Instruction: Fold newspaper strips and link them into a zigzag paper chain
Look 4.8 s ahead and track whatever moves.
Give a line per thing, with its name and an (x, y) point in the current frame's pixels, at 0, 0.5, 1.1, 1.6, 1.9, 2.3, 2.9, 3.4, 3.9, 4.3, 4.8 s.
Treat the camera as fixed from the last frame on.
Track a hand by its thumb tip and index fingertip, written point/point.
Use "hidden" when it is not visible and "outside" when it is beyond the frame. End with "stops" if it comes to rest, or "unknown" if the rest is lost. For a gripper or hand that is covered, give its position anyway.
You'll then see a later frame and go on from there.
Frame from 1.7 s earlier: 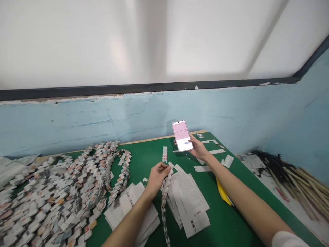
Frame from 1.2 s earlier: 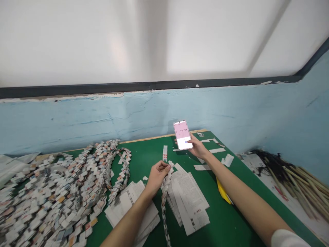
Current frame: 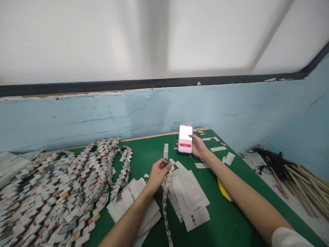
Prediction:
white smartphone: (185, 139) (185, 139) (186, 141) (182, 141) (182, 141) (183, 141) (182, 140) (186, 136) (188, 133) (185, 144) (189, 144)
short zigzag paper chain: (164, 205) (165, 206) (165, 207) (165, 208) (164, 208) (165, 208) (165, 208) (165, 208) (165, 210) (167, 217) (170, 221)
left hand: (174, 163)/(169, 168) (173, 164)/(169, 167) (173, 163)/(169, 167) (173, 163)/(169, 167) (173, 163)/(169, 167) (173, 164)/(169, 167) (173, 163)/(169, 167) (173, 163)/(169, 167) (174, 164)/(170, 167) (173, 162)/(169, 165) (171, 160)/(167, 160)
right hand: (188, 135)/(182, 132) (189, 133)/(181, 133) (189, 132)/(183, 134) (186, 140)/(183, 133) (186, 138)/(181, 135) (186, 140)/(181, 134) (186, 139)/(181, 133) (192, 130)/(185, 128) (187, 134)/(185, 129) (181, 147)/(181, 139) (188, 182)/(189, 174)

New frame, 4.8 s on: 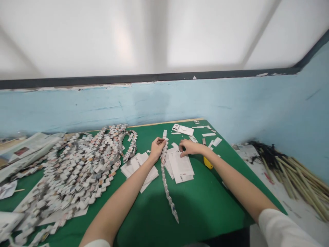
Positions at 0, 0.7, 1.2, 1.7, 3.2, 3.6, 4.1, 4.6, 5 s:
short zigzag paper chain: (165, 181) (166, 178) (168, 179) (169, 179) (171, 183) stops
piece of newspaper: (182, 163) (176, 146) (175, 142) (176, 146) (176, 144) (177, 144) (177, 142) stops
left hand: (168, 140)/(165, 141) (162, 139)/(160, 140) (171, 143)/(170, 138) (168, 143)/(170, 146) (173, 143)/(173, 145) (172, 142)/(172, 146) (171, 142)/(171, 145) (168, 140)/(168, 147) (169, 144)/(169, 143)
right hand: (181, 158)/(182, 153) (182, 142)/(183, 143) (180, 140)/(184, 142) (185, 141)/(182, 144) (179, 140)/(179, 142) (179, 140)/(179, 141) (180, 140)/(179, 139) (179, 140)/(178, 142) (182, 139)/(180, 138)

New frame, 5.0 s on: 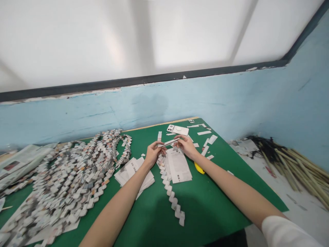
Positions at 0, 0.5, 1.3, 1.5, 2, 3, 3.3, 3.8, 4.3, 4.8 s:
left hand: (164, 146)/(163, 145) (170, 149)/(171, 148) (169, 148)/(170, 152) (169, 147)/(169, 152) (169, 148)/(169, 154) (166, 145)/(168, 149) (165, 145)/(167, 143) (161, 143)/(169, 143) (168, 147)/(169, 151) (169, 148)/(170, 150)
right hand: (176, 140)/(174, 139) (176, 142)/(173, 142) (170, 142)/(167, 147) (171, 141)/(166, 145) (169, 142)/(169, 145) (173, 139)/(175, 144) (173, 141)/(172, 141) (176, 142)/(174, 143) (172, 141)/(171, 142) (170, 141)/(167, 145)

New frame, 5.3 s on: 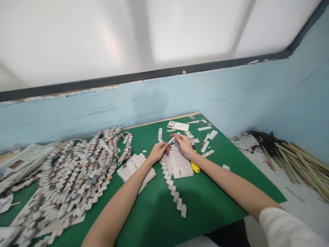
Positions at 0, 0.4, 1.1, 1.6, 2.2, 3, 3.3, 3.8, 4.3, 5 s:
right hand: (175, 134)/(171, 137) (173, 134)/(170, 142) (170, 137)/(172, 146) (171, 137)/(171, 142) (168, 139)/(173, 148) (172, 144)/(163, 138) (172, 144)/(164, 140) (171, 140)/(171, 147) (170, 137)/(172, 147) (168, 141)/(170, 151)

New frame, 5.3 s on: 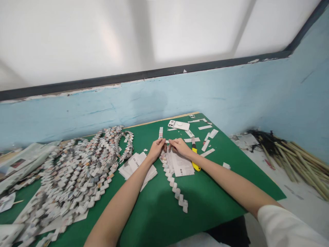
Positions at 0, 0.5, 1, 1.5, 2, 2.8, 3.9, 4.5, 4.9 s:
piece of newspaper: (168, 141) (166, 141) (167, 143) (165, 136) (162, 135) (165, 139) (163, 137) (165, 134) (170, 140)
right hand: (169, 139)/(171, 150) (168, 141)/(169, 148) (168, 140)/(168, 141) (171, 139)/(170, 140) (169, 140)/(168, 142) (168, 142)/(169, 145) (167, 144)/(167, 148) (169, 140)/(167, 139) (171, 137)/(172, 143)

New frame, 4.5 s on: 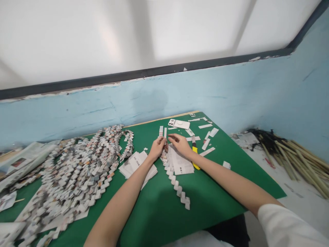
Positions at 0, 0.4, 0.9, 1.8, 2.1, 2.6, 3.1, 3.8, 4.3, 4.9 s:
piece of newspaper: (165, 133) (170, 139) (167, 140) (168, 139) (169, 140) (169, 140) (170, 140) (169, 139) (166, 140) (166, 140)
right hand: (169, 139)/(167, 138) (171, 136)/(172, 142) (169, 141)/(163, 136) (170, 138)/(166, 138) (169, 138)/(170, 143) (170, 138)/(172, 145) (170, 137)/(169, 143) (170, 139)/(166, 137) stops

